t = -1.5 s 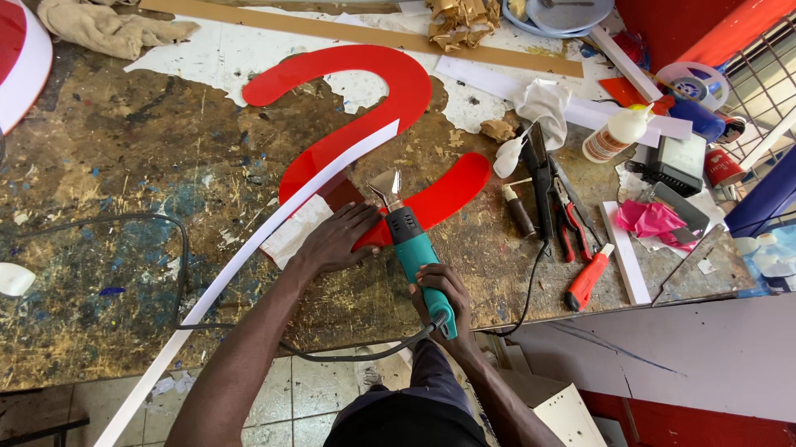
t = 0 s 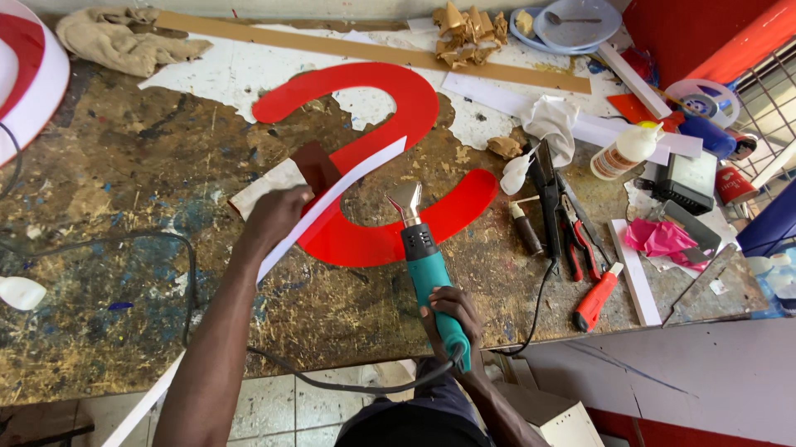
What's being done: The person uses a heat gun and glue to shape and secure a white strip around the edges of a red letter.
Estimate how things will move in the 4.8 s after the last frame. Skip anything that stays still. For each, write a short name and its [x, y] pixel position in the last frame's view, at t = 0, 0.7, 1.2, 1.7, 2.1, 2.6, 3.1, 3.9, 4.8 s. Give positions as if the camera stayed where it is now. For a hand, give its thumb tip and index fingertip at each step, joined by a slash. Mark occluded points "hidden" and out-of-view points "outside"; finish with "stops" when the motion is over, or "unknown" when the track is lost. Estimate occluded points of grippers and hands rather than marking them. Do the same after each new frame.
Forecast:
teal heat gun: [428, 273] [408, 241] [296, 152] [266, 84] [243, 82] [250, 102] stops
red S-shaped letter: [367, 147] [367, 147] [367, 147] [367, 147] [367, 147] [369, 149] [362, 148] [359, 149] [325, 153]
long white strip: [267, 264] [267, 264] [267, 264] [267, 264] [267, 264] [259, 251] [236, 297] [220, 301] [244, 341]
brown acrylic piece with paper backing: [286, 183] [272, 191] stops
left hand: [303, 198]/[310, 189] [322, 280]/[334, 254] [319, 265]/[340, 237] [230, 177]/[230, 138] [209, 171]/[193, 138] [255, 295]/[253, 272] [221, 327]/[226, 317] [220, 312]/[216, 306] [246, 367]/[243, 358]
right hand: [424, 310]/[429, 310] [394, 282]/[399, 278] [296, 193]/[303, 179] [259, 141]/[257, 120] [258, 140]/[234, 96] [318, 259]/[328, 220] [321, 263]/[328, 231] [313, 257]/[328, 231] [321, 271]/[324, 244]

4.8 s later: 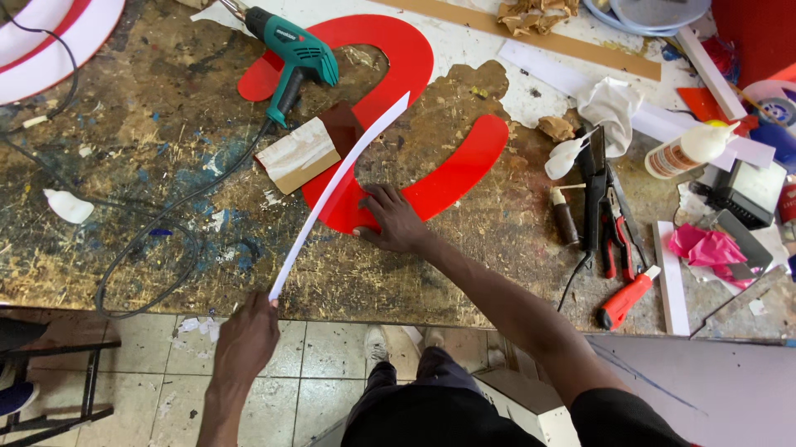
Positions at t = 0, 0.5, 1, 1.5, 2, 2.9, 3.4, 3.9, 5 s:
red S-shaped letter: [373, 114] [381, 117] [348, 92] [381, 147] [381, 147] [381, 147] [381, 147] [386, 126] [353, 45]
long white strip: [279, 286] [293, 307] [312, 284] [333, 248] [361, 293] [463, 378] [514, 320] [521, 260] [499, 189]
left hand: [272, 312]/[270, 303] [295, 322]/[294, 317] [316, 304]/[309, 297] [339, 264]/[333, 257] [369, 249]/[352, 238] [464, 372]/[416, 343] [517, 332]/[502, 307] [475, 262]/[469, 245] [457, 196]/[461, 194]
right hand: [354, 233]/[360, 206] [361, 244]/[364, 210] [365, 219]/[357, 183] [370, 243]/[358, 215] [350, 334]/[356, 283] [489, 426]/[459, 359] [557, 333]/[523, 313] [598, 272]/[574, 260] [555, 174]/[577, 177]

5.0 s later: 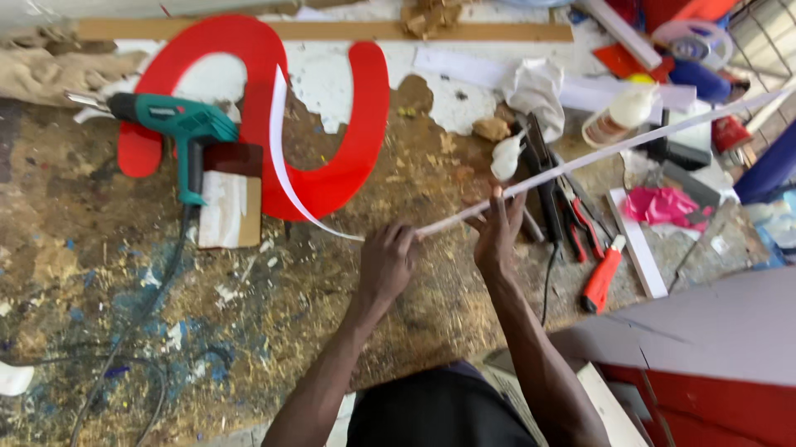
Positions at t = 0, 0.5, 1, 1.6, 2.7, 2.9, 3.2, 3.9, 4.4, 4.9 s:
red S-shaped letter: [261, 112] [268, 120] [264, 126] [266, 155] stops
long white strip: [454, 220] [457, 226] [452, 214] [475, 226] [456, 221] [452, 213] [445, 207] [453, 206] [465, 206] [467, 200]
brown acrylic piece with paper backing: [230, 196] [231, 202] [244, 215] [297, 267] [336, 266] stops
left hand: [415, 241]/[418, 238] [288, 200]/[273, 179] [309, 218]/[285, 193] [357, 260]/[335, 236] [345, 233]/[334, 216] [345, 232]/[335, 214] [343, 230]/[334, 213] [353, 205]/[341, 194] [454, 171]/[447, 161] [448, 176]/[443, 169]
right hand: [503, 193]/[524, 184] [480, 186]/[488, 168] [485, 168]/[478, 158] [511, 166]/[503, 159] [474, 197]/[501, 178] [468, 183]/[497, 162] [466, 172]/[490, 151] [464, 181]/[493, 157] [468, 191]/[485, 167] [471, 187]/[485, 167]

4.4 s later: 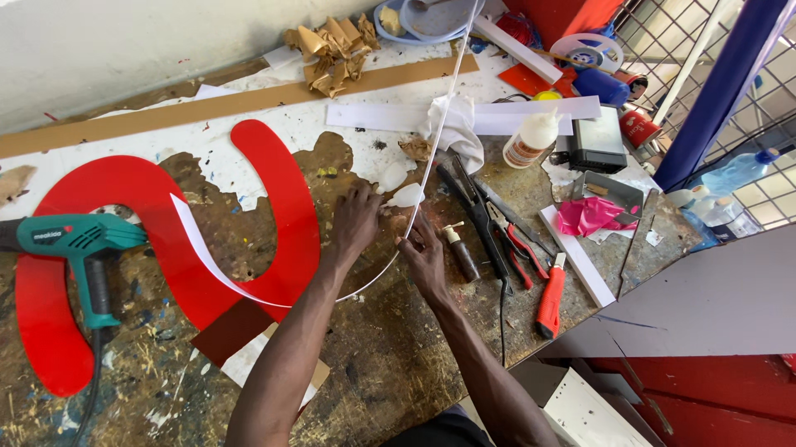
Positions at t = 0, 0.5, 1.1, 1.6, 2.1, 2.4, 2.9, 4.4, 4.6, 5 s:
brown acrylic piece with paper backing: [249, 348] [249, 348] [249, 348] [249, 348] [249, 348] [249, 348] [249, 348] [267, 365] [273, 365] [290, 369]
small flat white glue bottle: [393, 176] [393, 176] [393, 176] [393, 176] [300, 227] [288, 223] [410, 307] [430, 310] stops
small rounded white glue bottle: [407, 196] [407, 196] [358, 234] [418, 304] [416, 319] stops
left hand: [385, 214]/[376, 205] [381, 219]/[374, 213] [346, 234]/[344, 233] [414, 304]/[416, 300] [305, 257]/[285, 237] [285, 247]/[281, 241] [393, 317]/[399, 306] [231, 302]/[214, 277] [242, 298]/[213, 274] [249, 293]/[214, 278]
right hand: [397, 239]/[410, 210] [399, 235]/[410, 211] [401, 231]/[418, 203] [397, 231]/[417, 203] [396, 232]/[416, 203] [398, 232]/[419, 201] [398, 236]/[419, 206] [396, 228]/[409, 196] [396, 226]/[411, 191] [388, 216]/[410, 183]

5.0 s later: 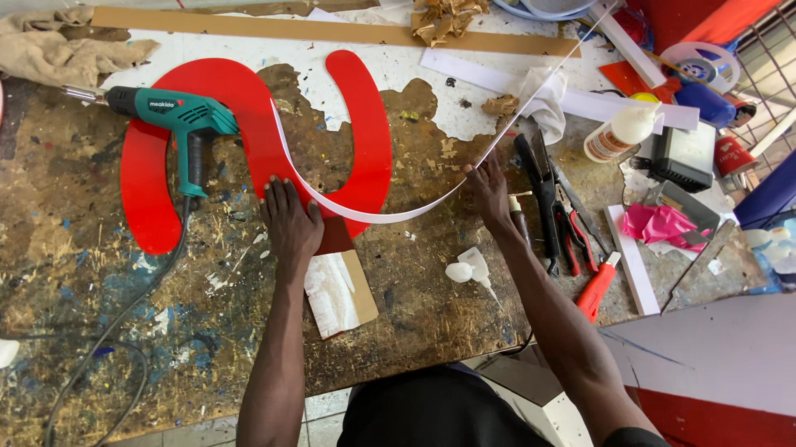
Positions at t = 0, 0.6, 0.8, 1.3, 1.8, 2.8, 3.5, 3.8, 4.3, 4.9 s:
teal heat gun: [178, 112] [178, 112] [178, 112] [178, 112] [171, 144] [308, 195] [395, 256] [383, 264] [339, 329] [357, 329]
red S-shaped letter: [262, 145] [266, 167] [271, 164] [268, 166] stops
brown acrylic piece with paper backing: [335, 279] [376, 290] [376, 290] [376, 290] [376, 290] [376, 290] [328, 242] [311, 242] [333, 260] [333, 260]
left hand: [315, 203]/[289, 181] [334, 220]/[302, 201] [332, 220]/[325, 181] [322, 219]/[324, 190] [216, 192]/[170, 175] [330, 269]/[312, 238] [335, 273]/[324, 235] [315, 263]/[314, 244] [333, 322]/[344, 303] [320, 339]/[325, 319]
right hand: [464, 163]/[490, 139] [475, 154]/[494, 146] [470, 162]/[499, 148] [472, 194]/[475, 184] [390, 246]/[388, 241] [324, 276]/[321, 238] [368, 297]/[370, 281] [376, 315]/[378, 309] [381, 343]/[361, 305] [401, 347]/[379, 306]

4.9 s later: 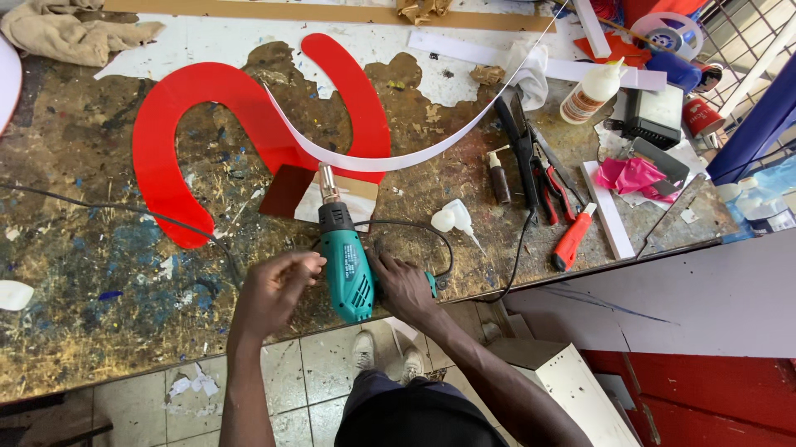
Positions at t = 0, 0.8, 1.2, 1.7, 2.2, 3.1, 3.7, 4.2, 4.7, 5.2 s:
teal heat gun: [346, 267] [338, 268] [341, 262] [341, 267] [342, 266] [326, 262] [313, 260] [300, 260] [300, 256] [300, 272]
brown acrylic piece with paper backing: [317, 199] [306, 183] [307, 178] [305, 184] [304, 184] [299, 180] [297, 181] [301, 182] stops
left hand: [310, 262]/[314, 248] [309, 207]/[302, 183] [300, 204]/[293, 187] [305, 201]/[282, 184] [302, 200]/[282, 183] [291, 199]/[276, 179] [274, 194]/[260, 181] [277, 192]/[266, 180] [288, 206]/[278, 182] [289, 215]/[293, 193]
right hand: [389, 290]/[367, 249] [389, 290]/[365, 257] [388, 290]/[367, 258] [386, 289]/[367, 256] [386, 289]/[368, 255] [369, 284]/[356, 259] [360, 288]/[344, 259] [346, 291]/[331, 258] [347, 285]/[330, 246] [351, 288]/[329, 259]

